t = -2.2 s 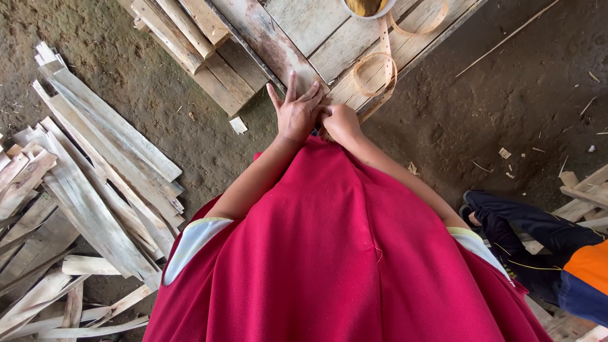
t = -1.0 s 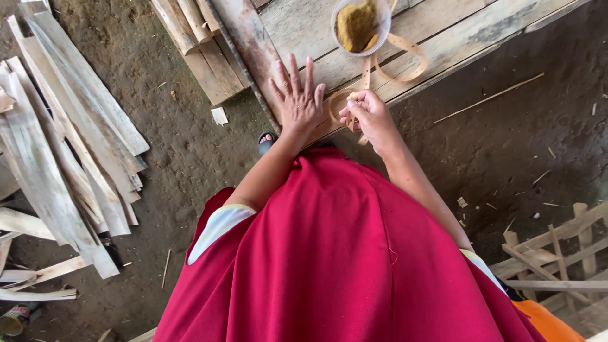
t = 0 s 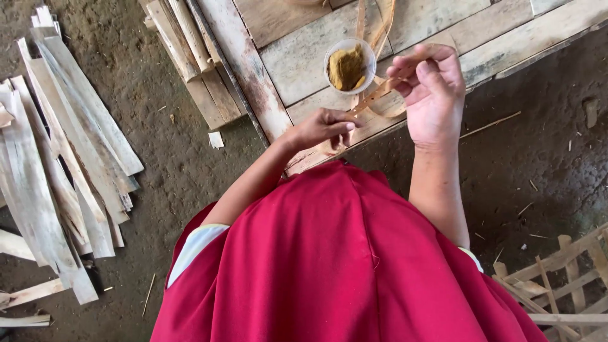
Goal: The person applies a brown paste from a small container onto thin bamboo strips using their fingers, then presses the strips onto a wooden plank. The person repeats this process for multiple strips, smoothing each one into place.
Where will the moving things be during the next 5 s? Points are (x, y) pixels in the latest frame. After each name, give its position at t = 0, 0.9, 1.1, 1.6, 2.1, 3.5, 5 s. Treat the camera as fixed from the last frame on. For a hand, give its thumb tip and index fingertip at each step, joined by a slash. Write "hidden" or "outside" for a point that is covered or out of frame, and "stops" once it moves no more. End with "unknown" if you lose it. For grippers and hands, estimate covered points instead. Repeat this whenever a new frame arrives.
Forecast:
perforated brown tape strip: (375, 94) (409, 52) (460, 7) (396, 41) (420, 40) (370, 38) (397, 18)
left hand: (353, 127)/(363, 126) (362, 97)/(367, 85) (335, 102)/(341, 102) (329, 66)/(340, 44) (333, 85)/(335, 98) (326, 77)/(328, 92) (331, 44)/(338, 64)
right hand: (418, 67)/(419, 55) (518, 10)/outside outside outside outside outside (333, 99)/(334, 63)

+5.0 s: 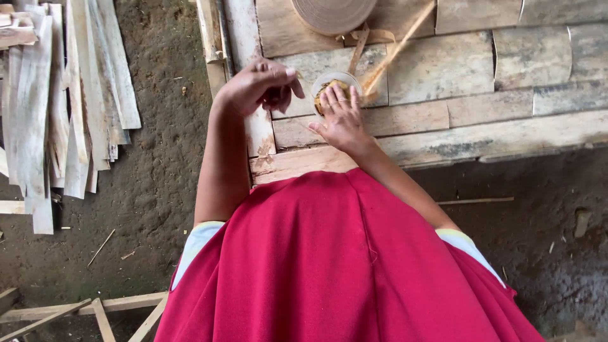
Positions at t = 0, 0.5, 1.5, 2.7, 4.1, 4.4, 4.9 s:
perforated brown tape strip: (378, 72) (315, 85) (273, 82) (377, 110) (287, 46) (297, 45) (245, 14)
left hand: (296, 76)/(301, 95) (296, 113)/(312, 125) (228, 8)/outside (301, 64)/(295, 52) outside outside (213, 4)/outside
right hand: (309, 125)/(321, 92) (335, 58)/(301, 72) (297, 137)/(298, 142) (454, 118)/(452, 118) (343, 94)/(346, 38) (335, 98)/(343, 38) (261, 26)/(258, 12)

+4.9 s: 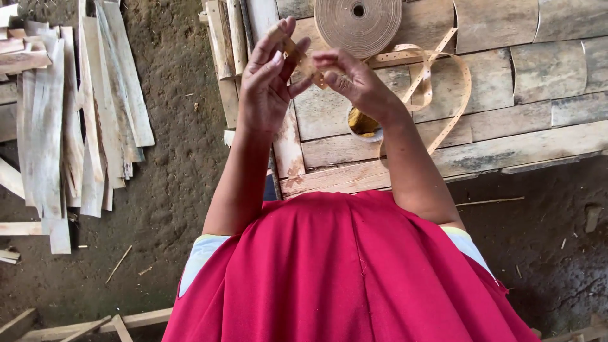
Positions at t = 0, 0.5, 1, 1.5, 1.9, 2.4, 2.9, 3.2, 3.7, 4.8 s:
perforated brown tape strip: (309, 66) (275, 68) (276, 77) (277, 56) (289, 65) (276, 26) (281, 17) (281, 17) (278, 13) (283, 34)
left hand: (284, 62)/(282, 24) (250, 74)/(261, 46) (266, 91)/(279, 66) (265, 77)/(283, 46) (263, 17)/(276, 18) outside outside outside outside outside
right hand: (325, 78)/(315, 61) (282, 88)/(281, 100) (264, 88)/(263, 104) (298, 95)/(296, 111) (303, 107)/(303, 118) (289, 81)/(283, 92) (288, 63)/(282, 73) (287, 61)/(282, 70) (284, 61)/(279, 70) (285, 66)/(280, 71)

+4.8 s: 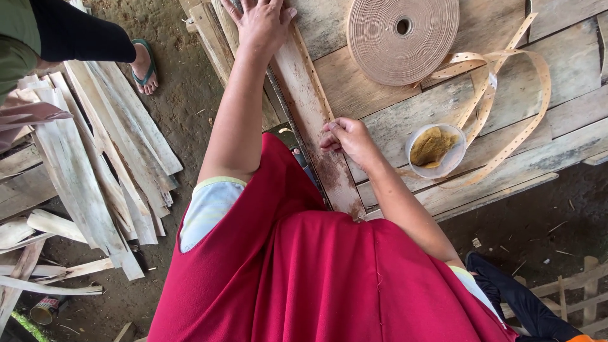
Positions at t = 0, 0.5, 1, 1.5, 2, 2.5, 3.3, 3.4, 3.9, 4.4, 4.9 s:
perforated brown tape strip: (316, 85) (319, 92) (325, 104) (332, 120) (336, 131) (341, 142) (349, 156) (350, 159) (348, 167) (353, 172) (359, 181)
right hand: (328, 126)/(323, 131) (338, 145)/(334, 141) (343, 154)/(341, 163) (343, 152)/(341, 165) (341, 152)/(343, 169) (350, 163)/(348, 174) (366, 181)/(369, 186) (365, 183)/(371, 190) (361, 187)/(357, 197) (359, 185)/(364, 195) (363, 191)/(368, 198)

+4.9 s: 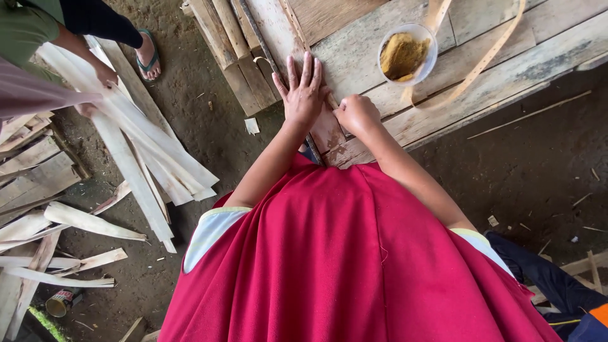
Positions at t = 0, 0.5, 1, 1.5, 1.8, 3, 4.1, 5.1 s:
perforated brown tape strip: (332, 101) (335, 108) (338, 117) (337, 119) (340, 122) (344, 125) (361, 137) (371, 144)
left hand: (328, 88)/(318, 60) (328, 88)/(317, 59) (328, 87)/(316, 59) (334, 95)/(318, 58) (332, 98)/(317, 58) (342, 118)/(331, 93) stops
right hand: (337, 113)/(343, 120) (349, 127)/(353, 126) (347, 131)/(352, 145) (346, 133)/(351, 144) (351, 134)/(351, 145) (348, 136)/(352, 137) (379, 129)/(383, 131) (394, 139)/(396, 141)

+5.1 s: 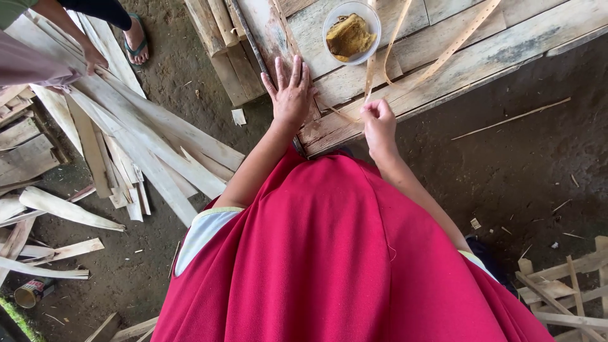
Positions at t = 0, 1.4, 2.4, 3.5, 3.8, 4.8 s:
perforated brown tape strip: (342, 115) (348, 103) (328, 113) (328, 124) (328, 125) (328, 130)
left hand: (314, 89)/(305, 63) (315, 89)/(306, 63) (314, 89)/(305, 63) (314, 89)/(305, 62) (315, 88)/(305, 61) (321, 104)/(301, 61)
right hand: (363, 107)/(364, 110) (385, 102)/(385, 97) (347, 123)/(347, 128) (337, 140)/(336, 147) (335, 146)/(335, 152) (335, 147)/(338, 153)

